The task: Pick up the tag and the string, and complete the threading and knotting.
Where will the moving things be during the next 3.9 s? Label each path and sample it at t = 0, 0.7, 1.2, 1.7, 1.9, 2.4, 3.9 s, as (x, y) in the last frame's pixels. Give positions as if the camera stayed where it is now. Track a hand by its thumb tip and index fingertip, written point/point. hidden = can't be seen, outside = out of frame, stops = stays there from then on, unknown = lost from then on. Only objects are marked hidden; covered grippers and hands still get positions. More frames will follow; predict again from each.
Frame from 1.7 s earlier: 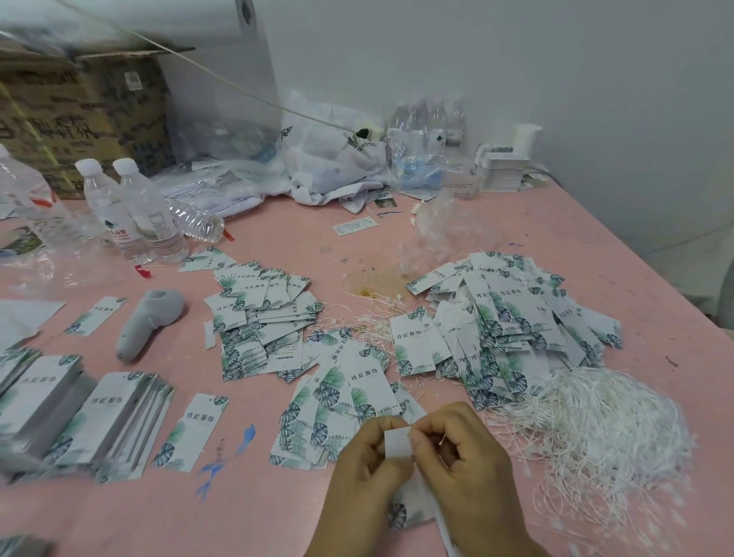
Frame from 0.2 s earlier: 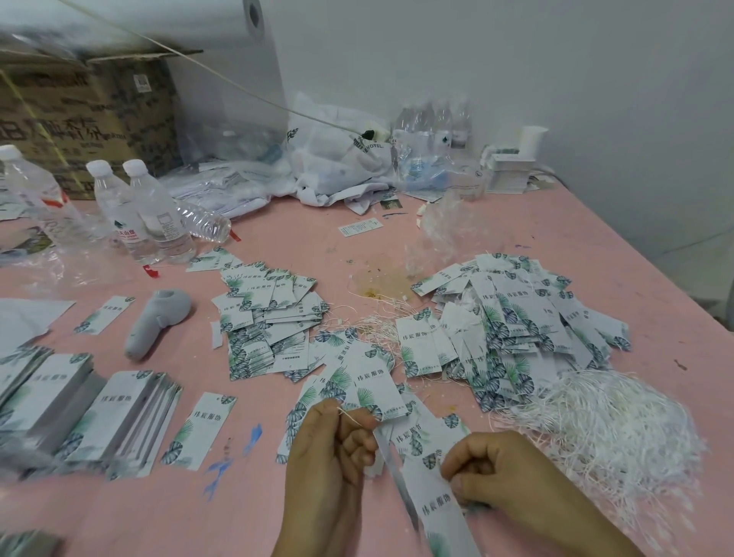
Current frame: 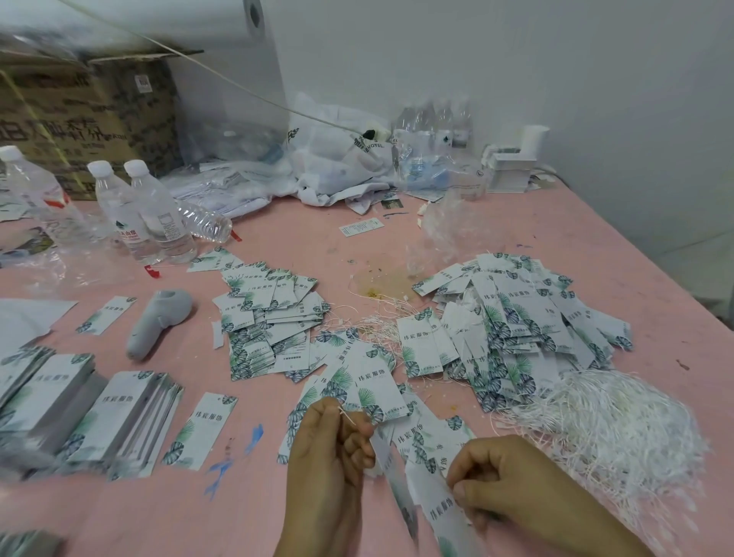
pair of leaf-print hang tags: (431, 508) (428, 493) (443, 508) (428, 523) (431, 525) (426, 521) (434, 529)
white tag string: (350, 419) (463, 430) (430, 443) (424, 441) (425, 440) (424, 445) (427, 447)
left hand: (332, 401)/(343, 409) (373, 420)/(383, 415) (427, 460)/(429, 445) (420, 445)/(423, 449) (433, 453)/(427, 454) (421, 447)/(421, 452) (433, 455)/(437, 468)
right hand: (451, 497)/(449, 494) (480, 455)/(444, 433) (430, 441)/(418, 430) (428, 442)/(419, 433) (427, 441)/(419, 436) (430, 443)/(424, 434) (424, 451)/(420, 445)

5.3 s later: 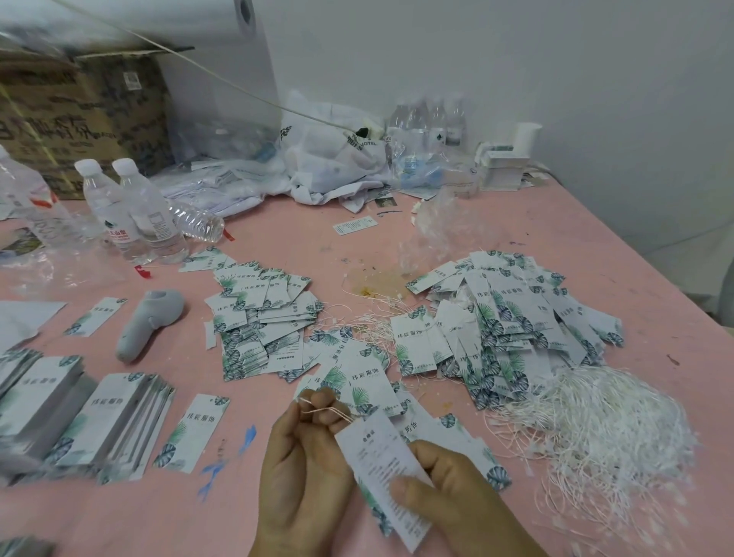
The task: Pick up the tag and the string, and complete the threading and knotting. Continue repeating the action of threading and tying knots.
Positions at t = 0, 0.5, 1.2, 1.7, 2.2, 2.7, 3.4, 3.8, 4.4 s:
pair of leaf-print hang tags: (385, 477) (409, 449) (437, 437) (521, 301) stops
white tag string: (326, 411) (347, 408) hidden hidden hidden hidden hidden hidden hidden
leaf-print hang tag: (374, 392) (374, 392) (374, 392) (374, 392) (357, 394) (352, 453) (365, 457) (364, 460) (399, 477)
leaf-print hang tag: (473, 453) (473, 453) (473, 453) (473, 453) (473, 453) (473, 453) (463, 450) (455, 449) (435, 456)
left hand: (311, 402)/(312, 403) (339, 395)/(372, 396) (416, 450)/(423, 432) (376, 432)/(392, 434) (337, 420)/(347, 416) (341, 405)/(384, 409) (357, 416)/(375, 404) (359, 413)/(378, 404) (407, 433)/(414, 411)
right hand: (381, 489)/(369, 470) (410, 448)/(405, 436) (428, 445)/(423, 432) (519, 307)/(524, 278) (377, 419)/(363, 405) (375, 475)/(360, 467) (441, 479)/(469, 448) (454, 419)/(460, 446) (436, 421)/(417, 416)

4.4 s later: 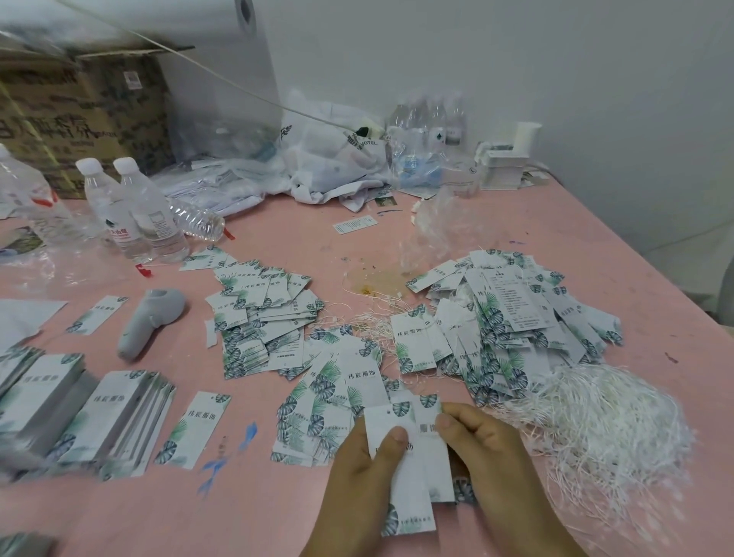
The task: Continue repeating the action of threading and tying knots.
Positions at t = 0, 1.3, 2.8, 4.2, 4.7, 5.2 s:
leaf-print hang tag: (399, 471) (390, 495) (407, 508) (390, 497) stops
leaf-print hang tag: (435, 451) (394, 498) (412, 511) (394, 501) stops
white tag string: hidden (513, 422) (434, 444) (404, 428) (412, 434) (478, 448)
left hand: (406, 429)/(414, 408) (417, 454)/(398, 439) (435, 456)/(434, 459) (409, 441)/(406, 443) (407, 434)/(401, 437) (400, 431)/(399, 438)
right hand: (435, 418)/(416, 413) (510, 403)/(499, 404) (436, 436)/(429, 443) (528, 390)/(532, 343) (419, 445)/(408, 427) (480, 460)/(449, 420)

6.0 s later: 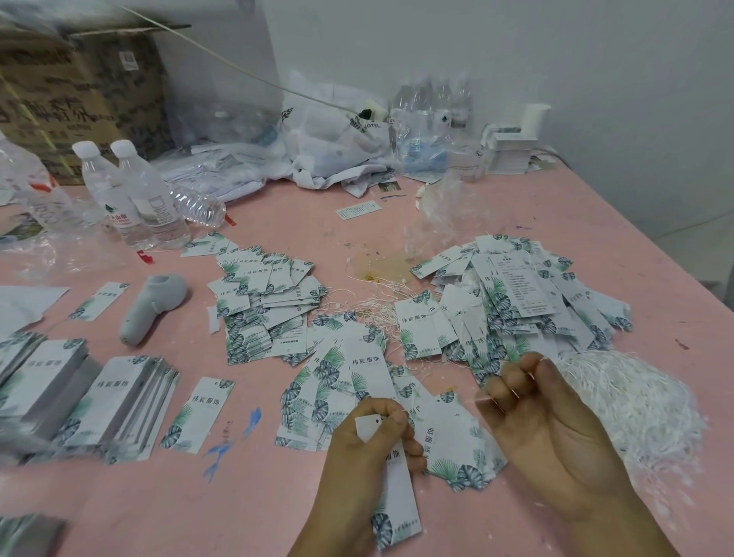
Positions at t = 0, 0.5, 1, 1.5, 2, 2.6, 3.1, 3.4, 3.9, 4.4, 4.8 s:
leaf-print hang tag: (393, 482) (402, 473) (408, 461) (411, 464) (420, 461) (423, 472) (433, 470) (433, 468) (434, 473) (438, 475) (441, 477)
leaf-print hang tag: (397, 485) (405, 475) (406, 463) (379, 438) (389, 466) (389, 463) (383, 460) (383, 460) (395, 464) (404, 448) (409, 449)
white tag string: (493, 397) (428, 423) (420, 410) hidden hidden hidden (434, 418) (404, 416) (409, 420) hidden hidden
left hand: (409, 417)/(406, 422) (400, 449)/(416, 411) (414, 430)/(409, 401) (421, 431)/(409, 393) (396, 423)/(408, 396) (415, 421)/(406, 399) (409, 421)/(387, 397) (409, 418)/(387, 397) (409, 425)/(398, 399) (424, 431)/(409, 426) (405, 432)/(419, 417)
right hand: (540, 368)/(521, 360) (435, 426)/(427, 418) (421, 413)/(420, 416) (413, 412)/(415, 399) (417, 414)/(418, 414) (414, 419)/(414, 423) (441, 410)/(431, 414) (453, 390)/(437, 390) (412, 428)/(408, 423) (411, 428)/(411, 430) (415, 422)/(418, 424)

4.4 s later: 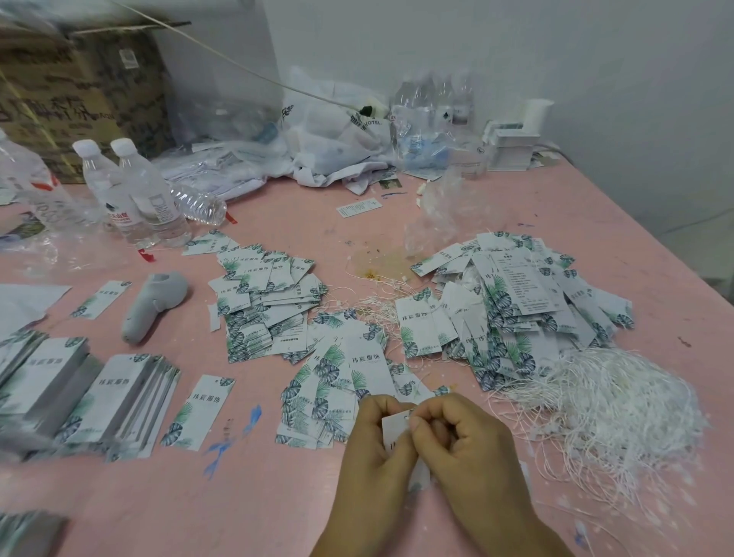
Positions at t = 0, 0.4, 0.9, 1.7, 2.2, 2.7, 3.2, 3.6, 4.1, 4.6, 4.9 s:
leaf-print hang tag: (437, 473) (440, 474) (445, 481) (459, 458) (425, 450) (426, 450) (429, 463) (444, 472) (449, 474) (442, 499) (438, 510)
leaf-print hang tag: (404, 446) (408, 447) (417, 456) (400, 449) (390, 449) (384, 450) (394, 460) (405, 468) (408, 464) (406, 472) (402, 474)
white tag string: hidden hidden hidden (368, 400) (360, 406) (415, 437) (441, 416) (389, 433) (435, 401) (390, 414) (405, 434)
left hand: (423, 428)/(408, 424) (405, 429)/(419, 415) (422, 425)/(417, 417) (352, 391)/(357, 389) (338, 388)/(345, 390) (325, 387)/(331, 393) (384, 397)/(380, 395) (412, 440)/(410, 411) (398, 432)/(412, 377) (409, 446)/(402, 412) (411, 422)/(407, 415)
right hand: (410, 426)/(411, 428) (414, 420)/(417, 421) (411, 422)/(412, 426) (468, 426)/(460, 420) (422, 492)/(440, 467) (436, 444)/(439, 452) (458, 446)/(421, 409) (439, 419)/(421, 403) (439, 405)/(429, 394) (417, 449)/(394, 420) (411, 456)/(395, 451)

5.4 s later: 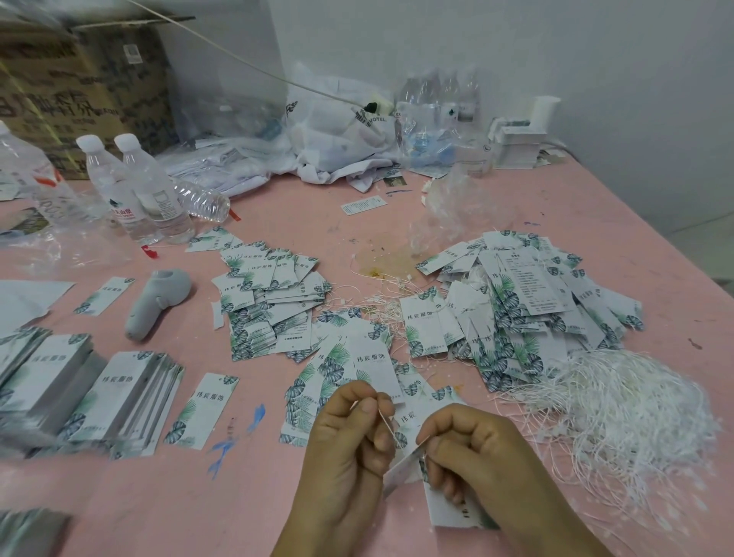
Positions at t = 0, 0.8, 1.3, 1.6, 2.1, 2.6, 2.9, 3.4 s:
leaf-print hang tag: (453, 503) (457, 486) (428, 450) (429, 457) (449, 481) (450, 492) (451, 501) (450, 507)
leaf-print hang tag: (404, 471) (411, 476) (397, 455) (405, 461) (409, 464) (412, 471) hidden hidden
white tag string: (387, 426) (390, 408) (363, 417) (441, 416) (433, 422) (430, 427) (429, 435) (427, 435)
left hand: (394, 411)/(378, 399) (417, 434)/(413, 400) (357, 407)/(356, 390) (396, 424)/(397, 418) (411, 420)/(421, 421) (424, 429)/(424, 428) (425, 437)/(427, 440) (424, 439)/(426, 445)
right hand: (423, 446)/(412, 452) (447, 412)/(444, 405) (468, 405)/(454, 398) (449, 422)/(435, 407) (435, 422)/(430, 410) (439, 420)/(431, 423) (437, 429)/(428, 432) (428, 429)/(426, 439)

